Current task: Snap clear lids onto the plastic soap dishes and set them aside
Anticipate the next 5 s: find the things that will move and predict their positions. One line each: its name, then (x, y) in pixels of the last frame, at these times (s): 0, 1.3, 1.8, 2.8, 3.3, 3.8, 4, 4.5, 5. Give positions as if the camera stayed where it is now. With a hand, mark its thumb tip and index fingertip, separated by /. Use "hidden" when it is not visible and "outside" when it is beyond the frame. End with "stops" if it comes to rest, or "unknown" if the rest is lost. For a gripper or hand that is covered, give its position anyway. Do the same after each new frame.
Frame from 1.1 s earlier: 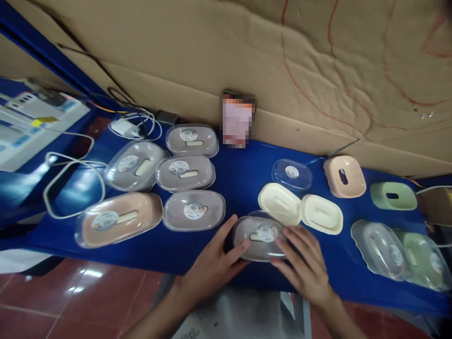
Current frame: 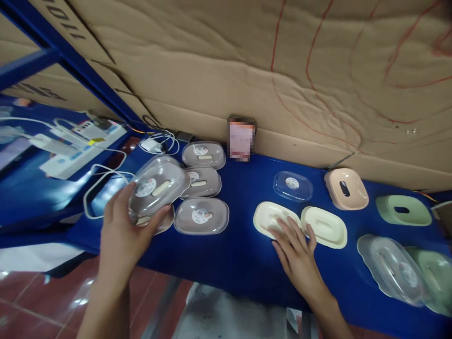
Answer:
cream soap dish base: (275, 219) (261, 232) (261, 228) (261, 226) (263, 228) hidden hidden hidden hidden
peach slotted soap dish insert: (347, 188) (344, 186) (289, 209) (262, 225) (263, 227) (260, 225) (260, 224) (265, 209) (281, 179)
clear lid with sticker: (293, 186) (293, 186) (293, 186) (293, 186) (266, 174) (270, 206) (261, 223) (266, 208) (283, 177)
cream soap dish base: (325, 227) (325, 227) (325, 227) (325, 227) (325, 227) (325, 227) (325, 227) (325, 227) (294, 228)
left hand: (170, 205)/(132, 180) (248, 248)/(255, 243) (246, 241)/(247, 218) (252, 242)/(244, 213) (251, 242)/(255, 224) (248, 242)/(241, 213) (248, 242)/(240, 213) (246, 239)/(243, 212) (262, 256)/(276, 238)
right hand: (276, 243)/(267, 229) (322, 195)/(326, 181) (304, 233)/(295, 223) (288, 208)/(290, 192) (271, 199)/(270, 179) (277, 226)/(275, 201) (275, 248)/(262, 226) (275, 228)/(265, 209) (302, 241)/(301, 218)

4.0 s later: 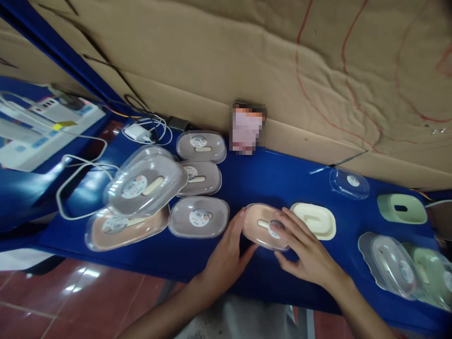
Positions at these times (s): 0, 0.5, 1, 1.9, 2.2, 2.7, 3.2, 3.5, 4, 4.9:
peach slotted soap dish insert: (267, 226) (272, 210) (291, 178) (291, 178) (291, 178) (291, 178) (291, 178) (291, 178) (291, 178) (303, 180)
clear lid with sticker: (269, 226) (273, 209) (294, 176) (294, 176) (294, 176) (294, 176) (294, 176) (294, 176) (294, 176) (308, 181)
cream soap dish base: (314, 221) (314, 221) (303, 231) (288, 222) (285, 218) (285, 225) (281, 213) hidden hidden hidden
green slotted soap dish insert: (402, 208) (402, 208) (402, 208) (343, 204) (316, 216) (284, 226) (278, 214) (280, 219) (279, 223) (272, 218)
clear lid with sticker: (349, 184) (349, 184) (349, 184) (349, 184) (349, 184) (349, 184) (319, 193) (307, 221) (282, 220) (287, 219)
left hand: (252, 242)/(245, 214) (250, 240)/(248, 213) (267, 257)/(282, 239) (268, 236)/(269, 227) (268, 234)/(276, 215) (274, 248)/(283, 222) (266, 231)/(277, 208) (264, 234)/(271, 199) (264, 235)/(273, 201) (172, 208)/(160, 184)
right hand: (281, 249)/(269, 228) (280, 228)/(272, 209) (308, 242)/(308, 219) (337, 220)/(338, 204) (315, 235)/(312, 219) (307, 230)/(300, 213) (312, 205)/(320, 187) (303, 235)/(303, 215) (279, 240)/(271, 224) (303, 199)/(307, 182)

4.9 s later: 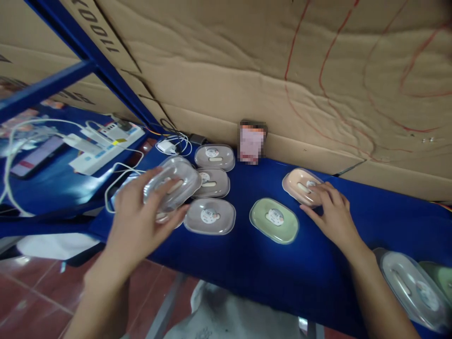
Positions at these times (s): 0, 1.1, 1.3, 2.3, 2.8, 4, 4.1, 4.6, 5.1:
grey slotted soap dish insert: (174, 186) (274, 182) (276, 184) (274, 174) (276, 178) (292, 172) stops
clear lid with sticker: (172, 184) (274, 180) (275, 182) (245, 180) stops
peach slotted soap dish insert: (304, 186) (310, 202) (311, 201) (321, 201) (321, 201) (321, 206) (327, 206) (334, 211) (334, 211)
clear lid with sticker: (305, 186) (347, 187) stops
cream soap dish base: hidden hidden hidden hidden (297, 275) (299, 260) (291, 236) (283, 212) (283, 212)
green slotted soap dish insert: (274, 221) (274, 221) (274, 221) (278, 254) (280, 248) (300, 226) (298, 216) (286, 203) (286, 203)
clear lid with sticker: (209, 216) (209, 216) (209, 216) (209, 216) (209, 216) (209, 216) (209, 216) (209, 216) (236, 241)
grey slotted soap dish insert: (210, 218) (210, 218) (210, 218) (210, 218) (210, 218) (210, 218) (210, 218) (210, 218) (237, 243)
left hand: (188, 203)/(181, 182) (281, 196)/(273, 171) (282, 198)/(276, 175) (281, 264)/(288, 255) (277, 271)/(293, 263) (279, 274)/(284, 272) (277, 251)/(285, 248) (247, 232)/(257, 222) (235, 254)/(239, 227)
right hand: (304, 205)/(308, 189) (303, 217)/(302, 200) (305, 216)/(301, 202) (292, 187)/(283, 181) (281, 189)/(276, 182) (330, 237)/(321, 222) (336, 238)/(331, 220) (303, 247)/(300, 232) (270, 268)/(260, 254)

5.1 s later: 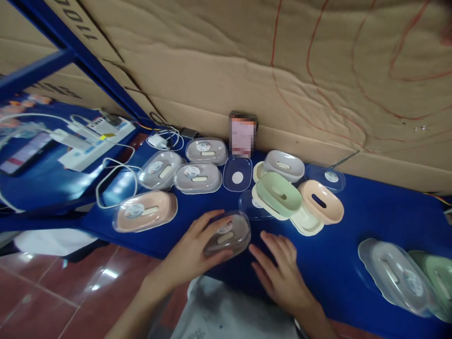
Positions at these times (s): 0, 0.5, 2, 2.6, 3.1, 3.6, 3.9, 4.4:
clear lid with sticker: (227, 234) (239, 176) (237, 172) stops
grey slotted soap dish insert: (228, 236) (242, 255) (317, 171) stops
cream soap dish base: hidden (239, 252) (284, 162) (280, 156) stops
clear lid with sticker: (398, 276) (398, 276) (388, 272) (306, 260) (291, 211) (282, 196) stops
grey slotted soap dish insert: (393, 274) (393, 274) (384, 269) (302, 257) (244, 224) (240, 223) (287, 172) (279, 160)
cream soap dish base: hidden hidden hidden hidden (241, 250) (240, 250) (240, 225) (245, 217)
left hand: (225, 247)/(230, 220) (257, 188)/(252, 167) (273, 174)/(283, 178) (301, 316)/(283, 233) (233, 241)/(217, 204) (232, 243)/(218, 204) (236, 226)/(221, 198) (227, 212)/(224, 192)
right hand: (260, 260)/(250, 247) (234, 278)/(232, 257) (371, 275)/(391, 258) (308, 275)/(322, 243) (273, 230)/(288, 195) (259, 253)/(256, 217) (283, 201)/(275, 185) (259, 250)/(253, 222)

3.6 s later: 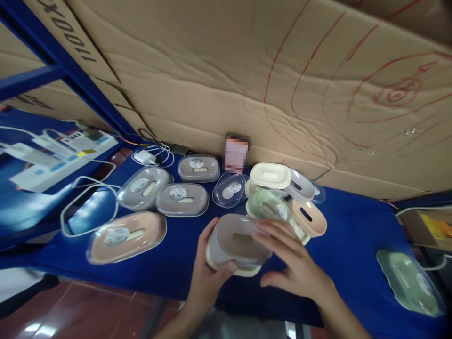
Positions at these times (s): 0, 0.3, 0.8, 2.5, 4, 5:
grey slotted soap dish insert: (241, 239) (281, 189) (270, 181) stops
cream soap dish base: (240, 267) (239, 241) (244, 233) (275, 169) stops
clear lid with sticker: (415, 282) (415, 282) (415, 282) (381, 272) (349, 219) (349, 219)
green slotted soap dish insert: (410, 281) (410, 281) (410, 281) (372, 266) (329, 242) hidden
cream soap dish base: hidden hidden hidden hidden (302, 262) (340, 191)
left hand: (233, 261)/(214, 221) (235, 243)/(217, 215) (228, 230)/(220, 209) (278, 304)/(287, 265) (306, 315)/(280, 232) (230, 246)/(225, 220)
right hand: (261, 267)/(255, 232) (277, 215)/(271, 200) (259, 264)/(253, 237) (365, 281)/(396, 263) (353, 270)/(331, 254) (337, 216)/(335, 205)

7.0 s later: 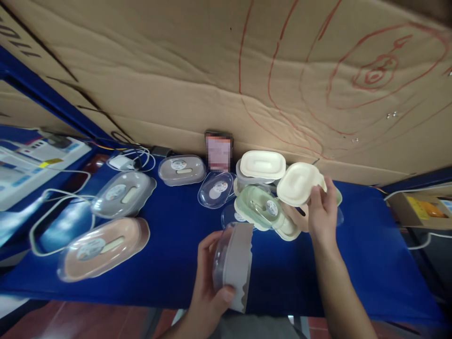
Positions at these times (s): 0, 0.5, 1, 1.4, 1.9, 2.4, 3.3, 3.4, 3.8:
clear lid with sticker: (221, 264) (235, 256) (234, 249) (231, 256) (258, 208) (264, 164) (255, 162) stops
grey slotted soap dish insert: (238, 266) (253, 257) (293, 215) (299, 178) stops
cream soap dish base: (301, 185) (285, 197) stops
clear lid with sticker: (100, 249) (100, 249) (100, 249) (100, 249) (100, 249) (100, 249) (136, 252) (164, 253) (181, 214)
peach soap dish with cream base: (107, 248) (107, 248) (107, 248) (107, 248) (107, 248) (107, 248) (141, 250) (169, 251) (212, 267)
left hand: (228, 290)/(221, 236) (247, 292)/(234, 231) (242, 290)/(226, 225) (239, 300)/(223, 234) (278, 245)/(278, 203) (290, 178)/(282, 160) (149, 260)/(144, 240) (169, 263)/(165, 240) (196, 222)/(182, 205)
right hand: (313, 187)/(324, 175) (305, 233)/(312, 207) (327, 232)/(316, 221) (312, 193)/(324, 181) (309, 207)/(311, 194) (311, 213)/(312, 197) (278, 254)/(275, 248) (239, 281)/(220, 274) (209, 296)/(203, 280)

